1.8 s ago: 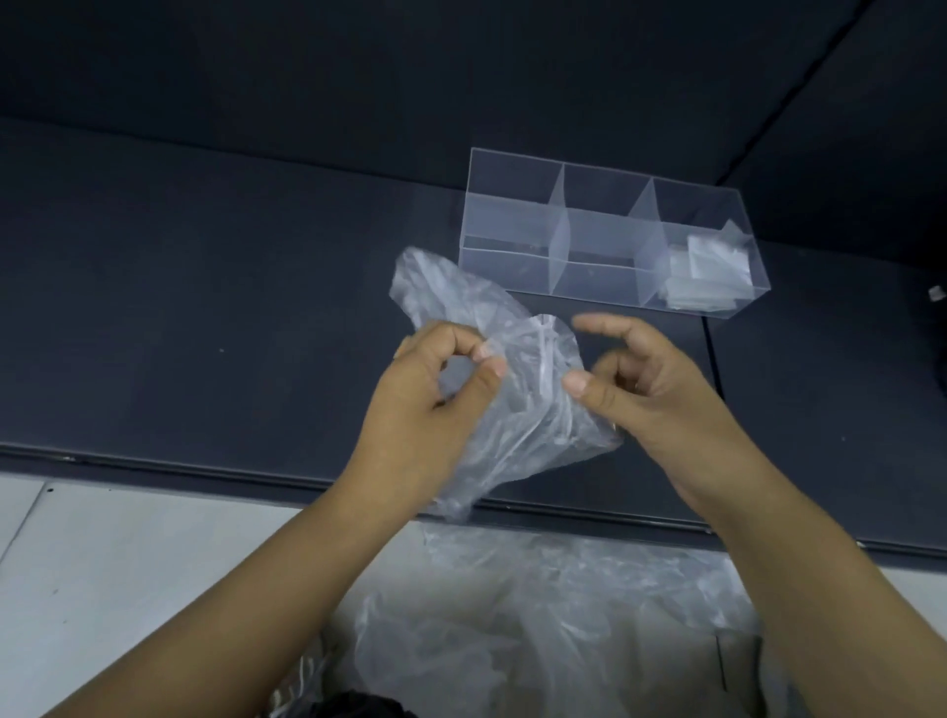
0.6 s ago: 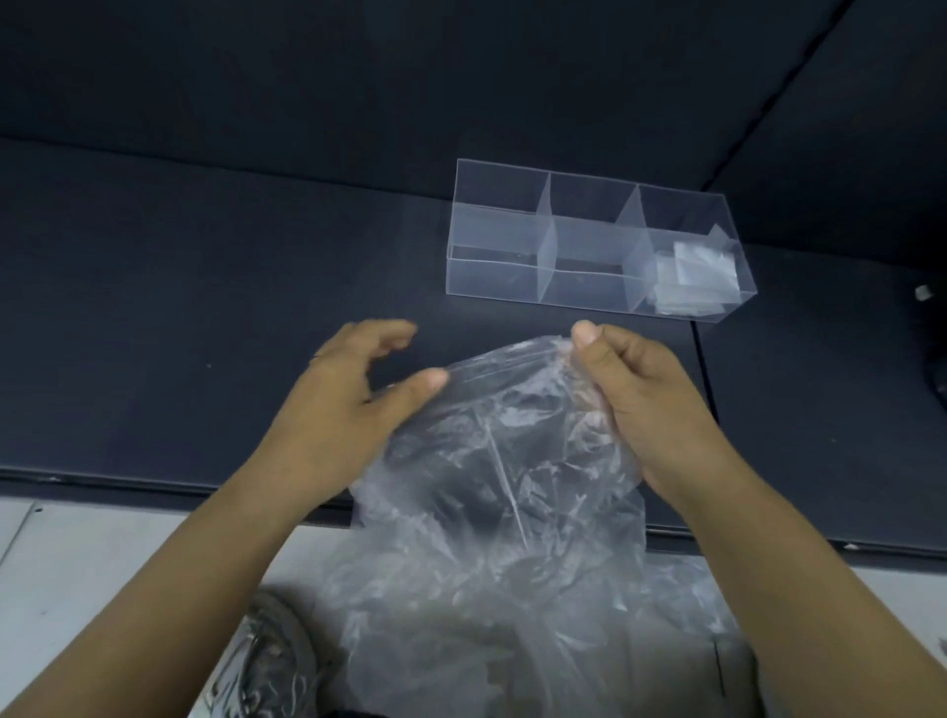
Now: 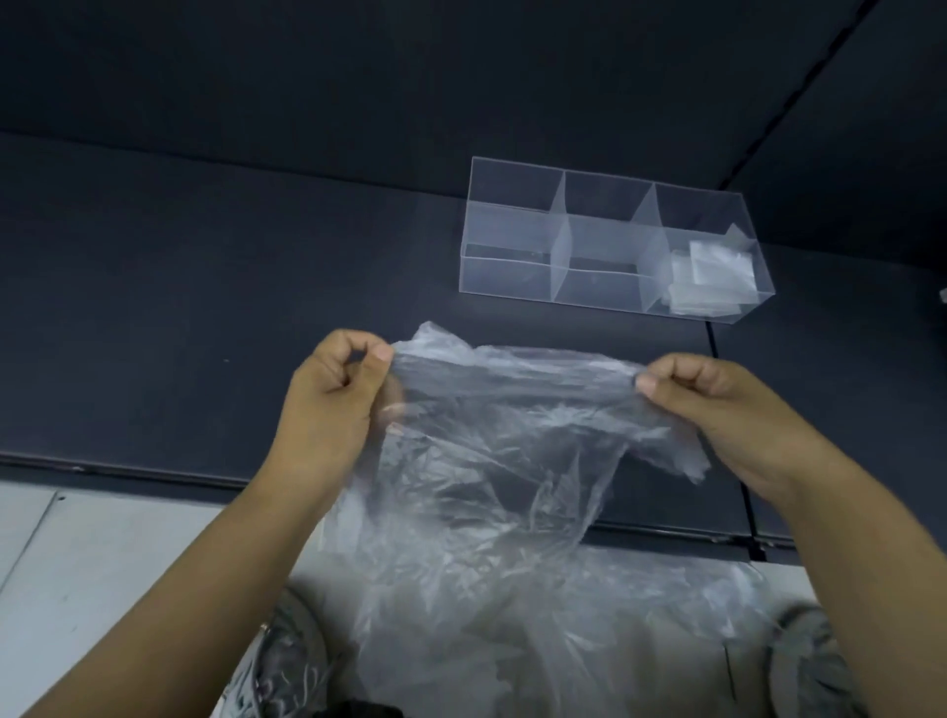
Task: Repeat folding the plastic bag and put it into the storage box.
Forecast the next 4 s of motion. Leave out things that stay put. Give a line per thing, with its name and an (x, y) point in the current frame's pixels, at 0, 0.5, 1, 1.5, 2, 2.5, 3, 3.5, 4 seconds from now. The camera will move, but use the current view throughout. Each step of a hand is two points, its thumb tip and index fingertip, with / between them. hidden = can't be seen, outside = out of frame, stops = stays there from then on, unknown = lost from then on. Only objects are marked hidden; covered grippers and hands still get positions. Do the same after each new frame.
clear plastic bag: (496, 452) (479, 427) (439, 433) (457, 429) (477, 429) (471, 391) (440, 392) (476, 396) (475, 395)
left hand: (384, 344)/(393, 360) (413, 345)/(419, 357) (367, 350)/(373, 362) (366, 359)/(376, 375) (405, 319)/(412, 339) (360, 274)/(386, 302) (391, 458)/(401, 482) (377, 463)/(385, 479) (360, 442)/(364, 463)
right hand: (637, 382)/(633, 403) (660, 400)/(634, 387) (711, 390)/(713, 375) (650, 383)/(644, 395) (670, 353)/(670, 348) (688, 328)/(691, 330) (463, 494)/(470, 457) (663, 470)/(698, 426) (659, 428)/(665, 429)

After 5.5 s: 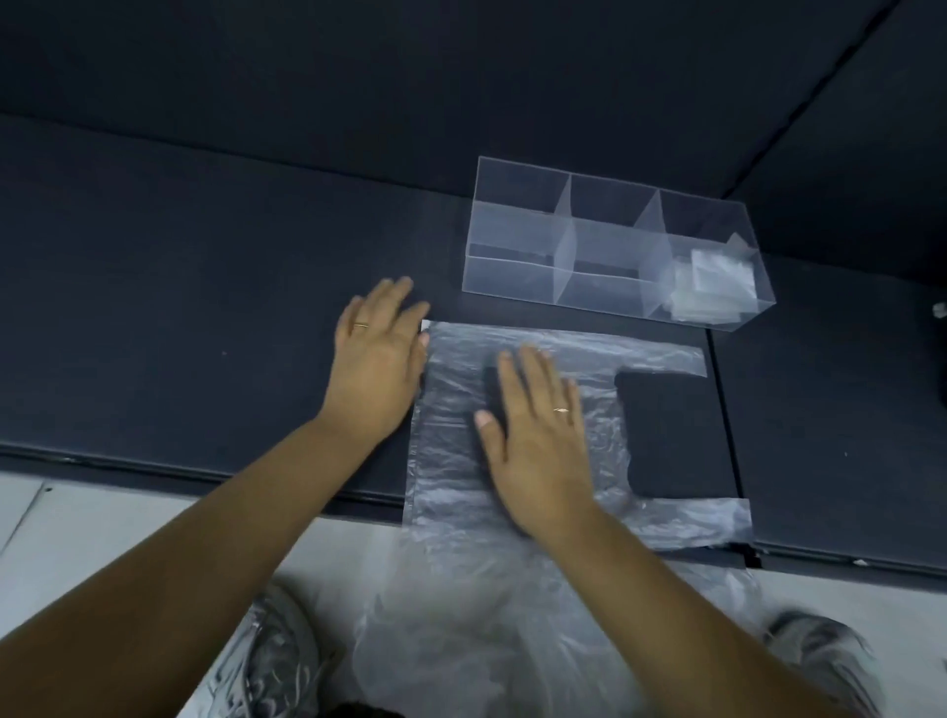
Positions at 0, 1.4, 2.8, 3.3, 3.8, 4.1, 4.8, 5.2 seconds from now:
clear plastic bag: (515, 432) (491, 431) (489, 402) (486, 394) (491, 400) (489, 398) (489, 386) (488, 387)
left hand: (420, 334)/(420, 308) (392, 448)/(417, 462) (461, 457)/(393, 353) (487, 477)/(470, 394) (447, 450)/(465, 432) (446, 404)/(456, 400) (426, 391)/(425, 402) (373, 384)/(366, 352)
right hand: (485, 404)/(506, 347) (651, 513)/(662, 527) (578, 403)/(600, 352) (577, 438)/(574, 444) (506, 471)/(502, 395) (554, 407)/(539, 408) (561, 390)/(561, 403) (563, 380)/(565, 376)

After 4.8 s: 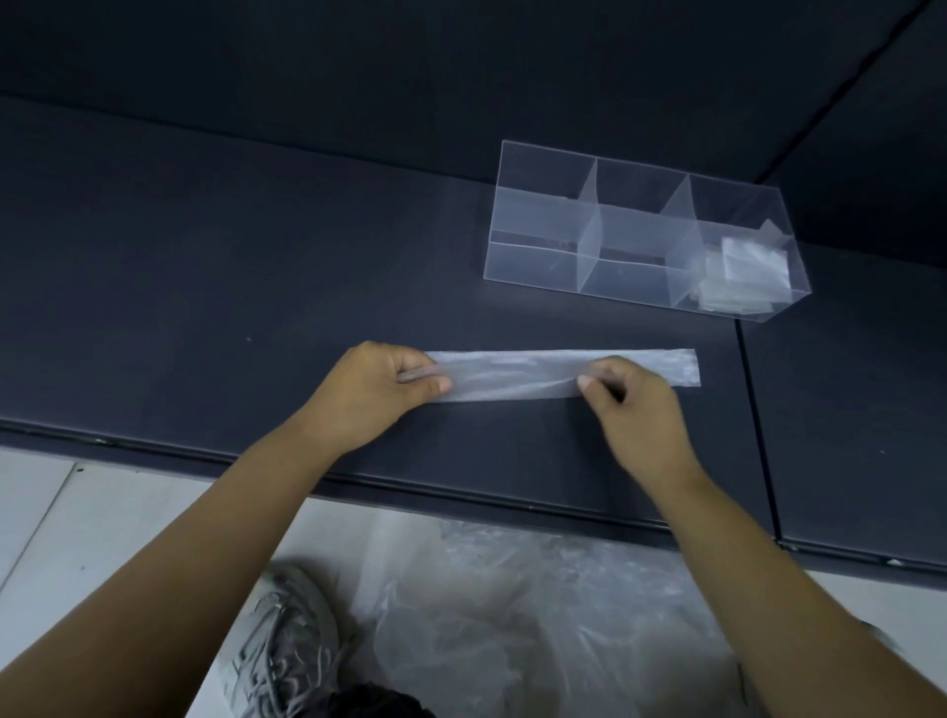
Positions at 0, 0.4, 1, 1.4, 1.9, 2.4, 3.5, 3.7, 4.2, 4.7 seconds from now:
clear plastic bag: (511, 375) (510, 376) (532, 368) (532, 373) (555, 385) (576, 422) (512, 389) stops
left hand: (448, 378)/(447, 390) (394, 371)/(387, 339) (501, 440)/(483, 365) (509, 443)/(483, 374) (492, 431)/(486, 363) (641, 469)/(675, 445) (607, 491)/(577, 409) (560, 482)/(555, 415) (504, 363)/(518, 374) (508, 402)/(510, 351)
right hand: (584, 379)/(584, 393) (585, 370)/(588, 366) (481, 417)/(487, 357) (686, 364)/(688, 341) (683, 401)/(700, 403) (695, 434)/(661, 443) (567, 429)/(578, 423) (575, 418)/(578, 424) (535, 401)/(537, 387) (529, 394)/(535, 389)

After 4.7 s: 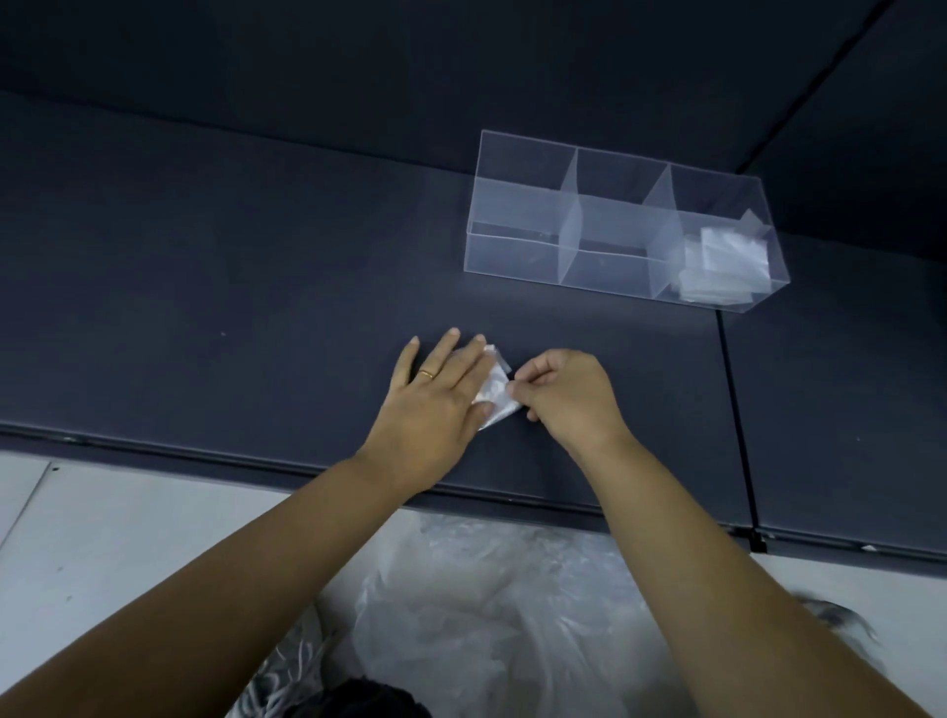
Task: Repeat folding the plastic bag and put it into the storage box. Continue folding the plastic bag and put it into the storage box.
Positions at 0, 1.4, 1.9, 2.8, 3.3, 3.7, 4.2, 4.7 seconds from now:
clear plastic bag: (493, 388) (737, 251) (720, 255) (735, 256) stops
clear plastic bag: hidden hidden hidden hidden (637, 526) (655, 584) (618, 389) (540, 369)
large translucent plastic bag: hidden hidden hidden (513, 708) (514, 645) (461, 670) (471, 593) (471, 593)
left hand: (488, 395)/(490, 344) (582, 275)/(580, 227) (576, 336)/(562, 263) (478, 465)/(458, 396) (561, 482)/(547, 473) (503, 528)/(517, 511) (601, 493)/(575, 301) (501, 323)/(522, 351)
right hand: (510, 386)/(515, 382) (762, 251)/(768, 265) (750, 251)/(780, 250) (568, 577)/(613, 607) (570, 449)/(619, 492) (649, 506)/(661, 536) (665, 315)/(709, 337) (633, 337)/(609, 285)

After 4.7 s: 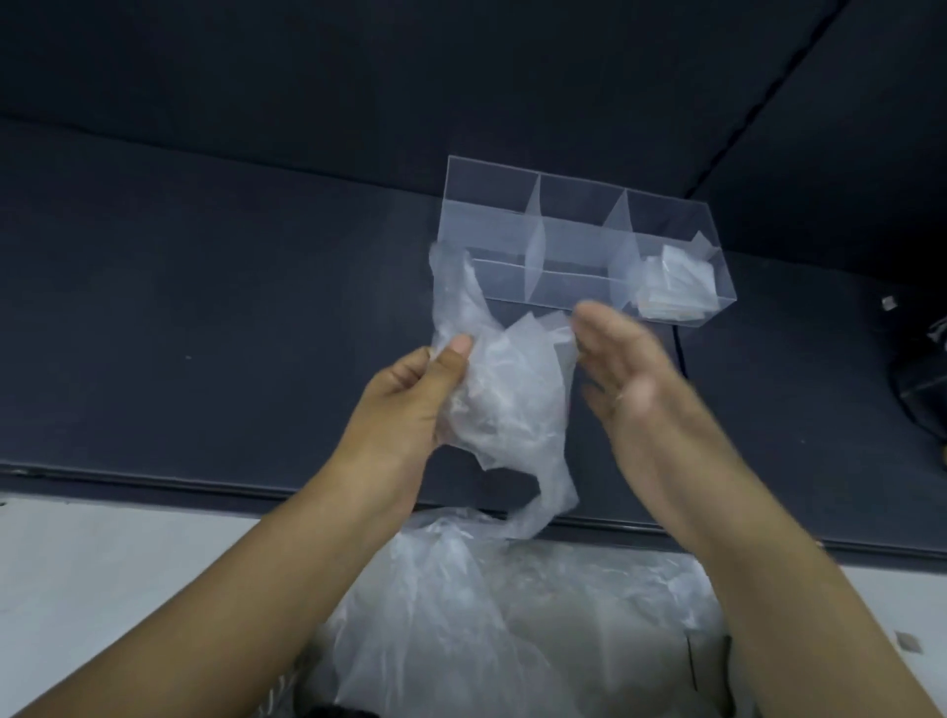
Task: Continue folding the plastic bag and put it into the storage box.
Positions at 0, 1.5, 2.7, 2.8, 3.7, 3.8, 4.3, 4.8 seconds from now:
clear plastic bag: (506, 388) (502, 462) (410, 416) (405, 418) (416, 369) (413, 368) (418, 370) (471, 408)
left hand: (468, 344)/(490, 370) (404, 342)/(412, 355) (364, 310)/(348, 353) (360, 315)/(347, 353) (294, 284)/(308, 318) (279, 312)/(298, 346) (297, 422)/(294, 412) (350, 449)/(325, 410)
right hand: (589, 357)/(568, 307) (629, 380)/(622, 385) (615, 353)/(568, 360) (569, 378)/(545, 356) (588, 335)/(578, 335) (539, 410)/(517, 387) (596, 424)/(568, 443) (682, 458)/(701, 439)

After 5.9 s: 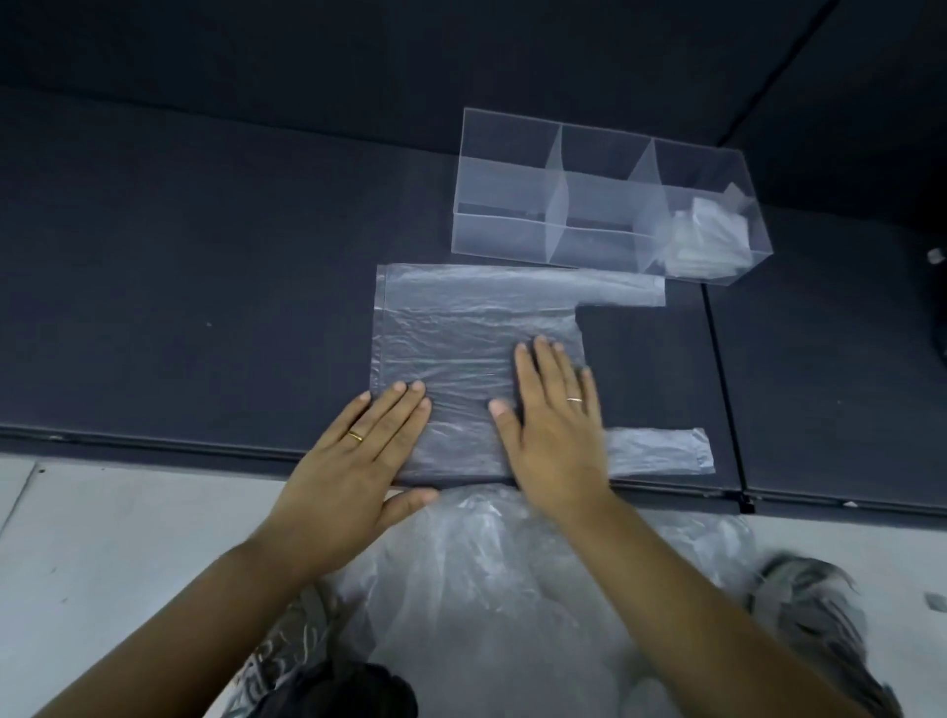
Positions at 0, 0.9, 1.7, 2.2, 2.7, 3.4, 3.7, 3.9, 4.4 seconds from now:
clear plastic bag: (481, 370) (448, 364) (448, 348) (448, 346) (459, 340) (444, 348) (450, 341) (451, 342) (453, 350)
left hand: (434, 484)/(418, 405) (371, 388)/(392, 385) (339, 308)/(329, 347) (428, 363)/(405, 306) (422, 368)/(391, 301) (452, 426)/(427, 335) (459, 409)/(442, 336) (429, 392)/(441, 365) (361, 346)/(367, 363)
right hand: (501, 392)/(526, 338) (499, 437)/(502, 435) (625, 305)/(628, 336) (621, 296)/(630, 331) (397, 348)/(405, 302) (529, 406)/(528, 381) (533, 372)/(533, 381) (530, 375)/(546, 345) (534, 345)/(537, 358)

